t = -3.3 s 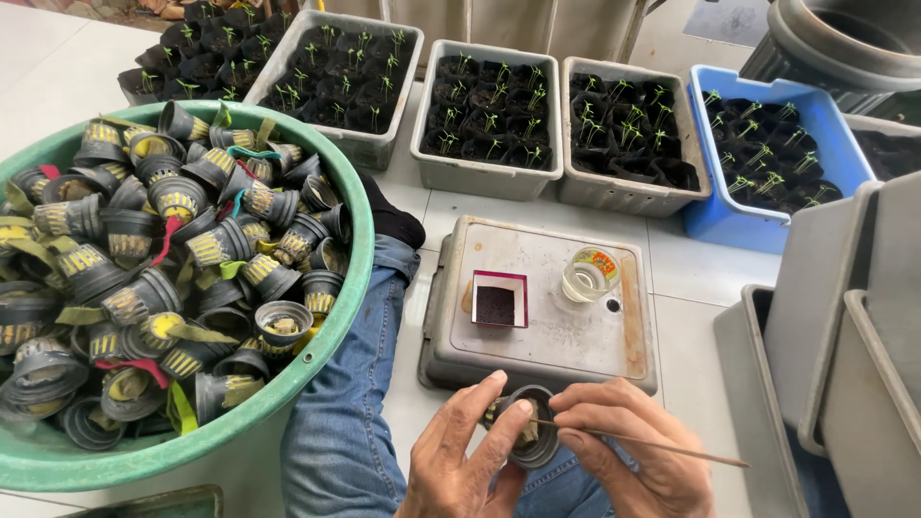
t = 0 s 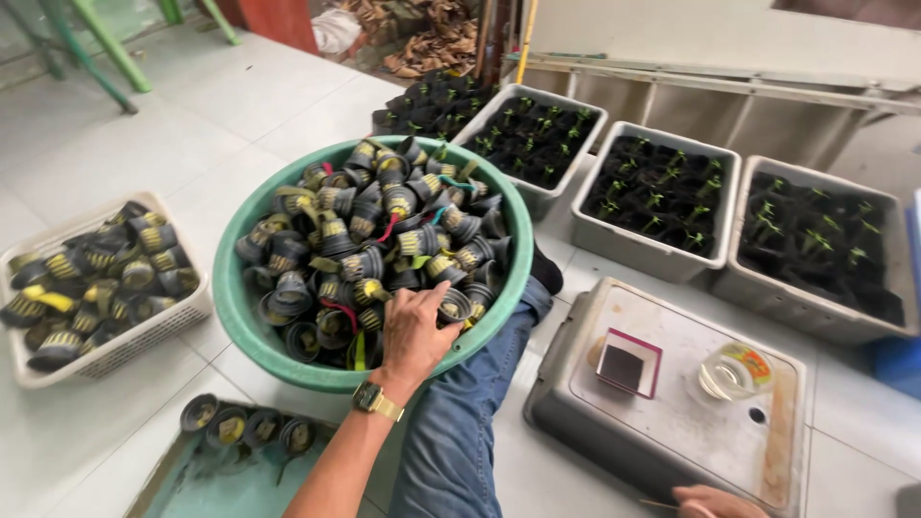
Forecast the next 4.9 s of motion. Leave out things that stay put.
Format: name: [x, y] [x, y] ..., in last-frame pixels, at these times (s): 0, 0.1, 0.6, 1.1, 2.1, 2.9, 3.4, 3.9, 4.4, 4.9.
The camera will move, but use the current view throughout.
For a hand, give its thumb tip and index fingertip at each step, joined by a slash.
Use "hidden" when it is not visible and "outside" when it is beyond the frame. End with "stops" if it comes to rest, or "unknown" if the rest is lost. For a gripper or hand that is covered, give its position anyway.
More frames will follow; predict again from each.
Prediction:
thin wooden stick: [665, 505] [659, 510] outside outside outside outside [805, 512] [813, 347] [778, 353] [771, 351]
black net cup with sponge and wick: [452, 305] [477, 312] [634, 515] [633, 508] [631, 506] [624, 494] [618, 445] [568, 341] [560, 358] [565, 357]
left hand: [462, 329]/[448, 282] [483, 335]/[467, 281] outside/[626, 476] outside/[628, 470] outside/[630, 472] outside/[622, 464] [598, 477]/[614, 422] [558, 371]/[551, 323] [546, 395]/[542, 342] [553, 392]/[549, 342]
right hand: [690, 505]/[692, 505] outside/[680, 510] outside outside outside outside/[665, 507] [700, 465]/[709, 457] [787, 346]/[782, 344] [760, 349]/[763, 350] [753, 350]/[754, 352]

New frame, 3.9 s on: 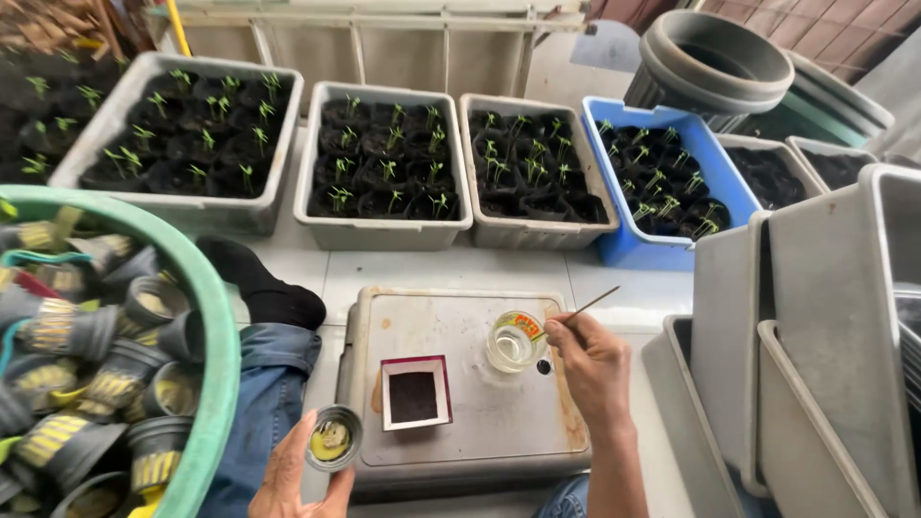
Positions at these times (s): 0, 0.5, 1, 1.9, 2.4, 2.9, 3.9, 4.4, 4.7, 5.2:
thin wooden stick: [573, 315] [549, 325] [543, 325] [550, 327] [573, 326] [545, 339] [458, 368] stops
black net cup with sponge and wick: [332, 437] [343, 443] [346, 443] [348, 445] [347, 443] [344, 437] [349, 438] stops
left hand: [346, 460]/[307, 414] [351, 477]/[319, 418] [356, 473]/[326, 417] [357, 473]/[326, 419] [358, 472]/[327, 417] stops
right hand: [553, 323]/[549, 321] [534, 329]/[536, 327] [528, 331]/[530, 331] [530, 332]/[532, 327] [547, 320]/[552, 311] [539, 315]/[543, 307] [444, 386]/[442, 380] stops

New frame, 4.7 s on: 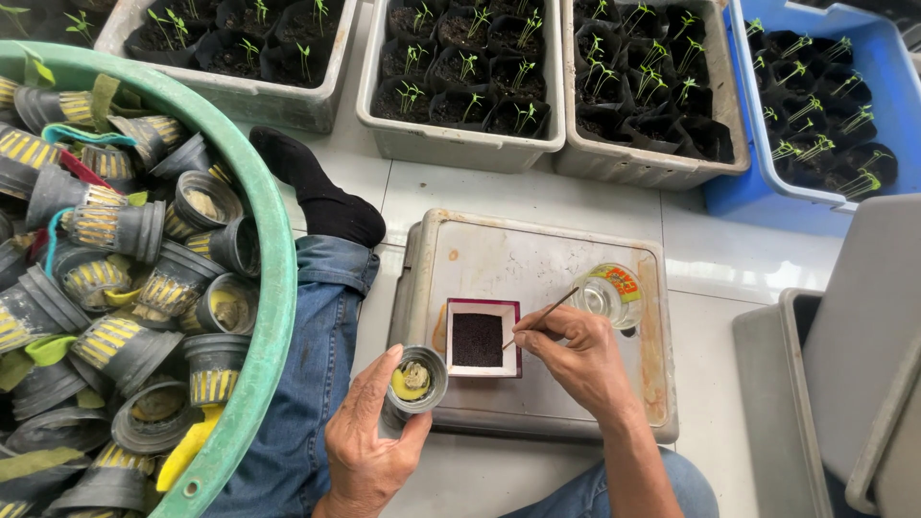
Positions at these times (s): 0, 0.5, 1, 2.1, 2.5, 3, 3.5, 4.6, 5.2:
thin wooden stick: [541, 317] [542, 318] [542, 318] [601, 322] outside outside outside outside outside
black net cup with sponge and wick: [414, 380] [417, 381] [416, 382] [419, 394] outside outside outside outside outside
left hand: [421, 401]/[393, 350] [423, 401]/[394, 349] [422, 403]/[393, 351] [425, 419]/[396, 363] outside outside outside outside outside
right hand: [520, 335]/[518, 329] [519, 338]/[517, 332] [521, 337]/[518, 331] [612, 327]/[599, 323] outside outside outside outside outside

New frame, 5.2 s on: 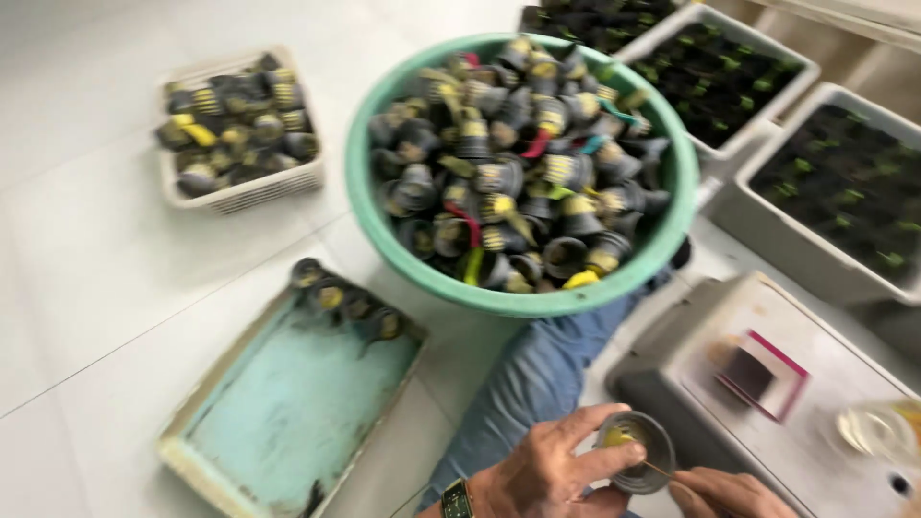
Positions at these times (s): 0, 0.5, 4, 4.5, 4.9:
thin wooden stick: [698, 488] [601, 455] hidden hidden hidden
black net cup with sponge and wick: [635, 450] [384, 387] [427, 325] [445, 339] [465, 355]
left hand: [617, 491]/[632, 450] [400, 404]/[388, 371] [436, 355]/[399, 315] [475, 316]/[460, 280] [522, 292]/[512, 280]
right hand: [670, 479]/[679, 470] [599, 452]/[611, 451] unknown

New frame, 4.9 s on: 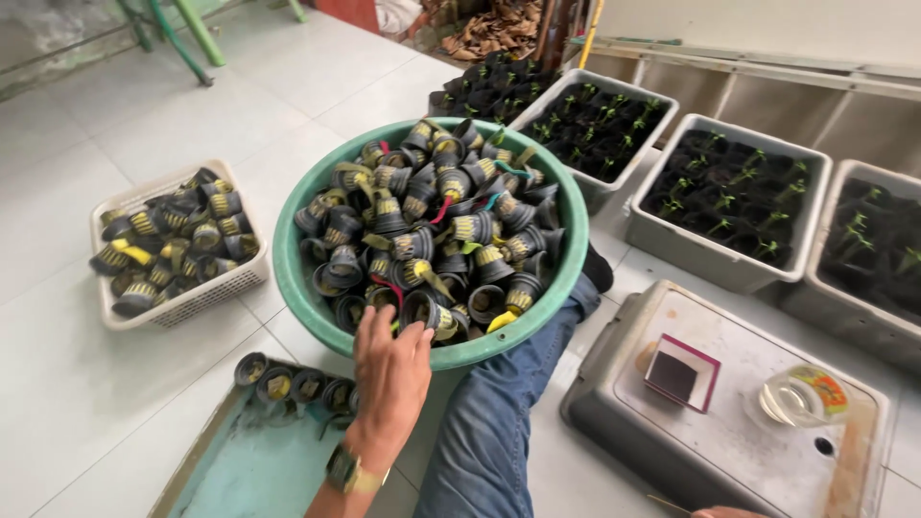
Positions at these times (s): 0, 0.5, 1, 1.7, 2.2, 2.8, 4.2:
thin wooden stick: hidden outside outside [775, 431] [745, 424] [735, 419] [730, 403]
black net cup with sponge and wick: [390, 411] [413, 430] hidden hidden hidden hidden hidden
black net cup with yellow sponge and wick: [424, 312] [608, 472] [689, 423] [651, 374] [649, 385] [655, 387] [664, 394]
left hand: [433, 341]/[424, 331] outside/[614, 492] [681, 453]/[697, 391] [630, 388]/[657, 362] [629, 393]/[658, 358] [635, 396]/[662, 360] [645, 400]/[678, 360]

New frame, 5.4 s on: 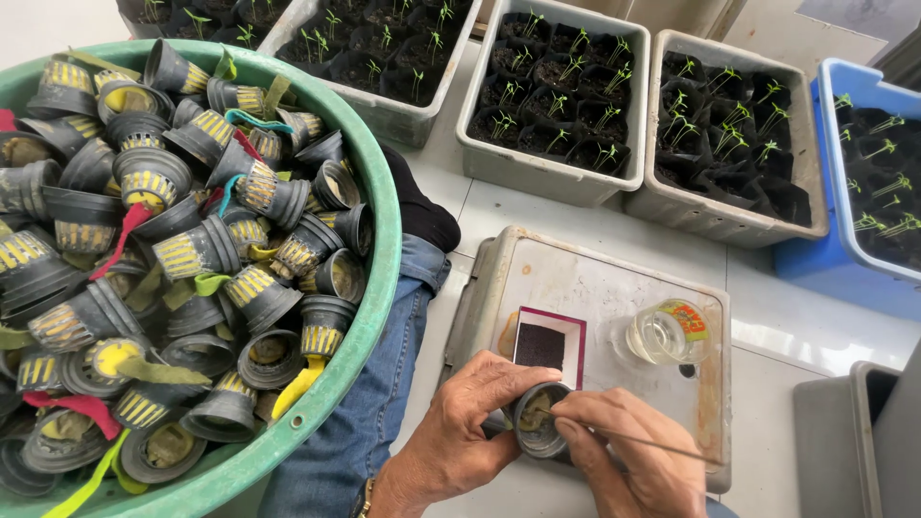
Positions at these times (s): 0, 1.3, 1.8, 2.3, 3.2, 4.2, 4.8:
thin wooden stick: [629, 437] [710, 310] [723, 313] [724, 314] [680, 345] [592, 319] [591, 320]
black net cup with yellow sponge and wick: [543, 419] [481, 387] [486, 385] [489, 385] [473, 350] stops
left hand: [526, 436]/[552, 376] [469, 383]/[476, 344] [482, 389]/[483, 341] [485, 406]/[487, 342] [475, 378]/[465, 311] stops
right hand: [564, 422]/[569, 405] [690, 314]/[691, 310] [693, 314]/[696, 308] [692, 315]/[695, 307] [652, 321]/[653, 311] [575, 335]/[576, 337] [572, 335]/[573, 337]

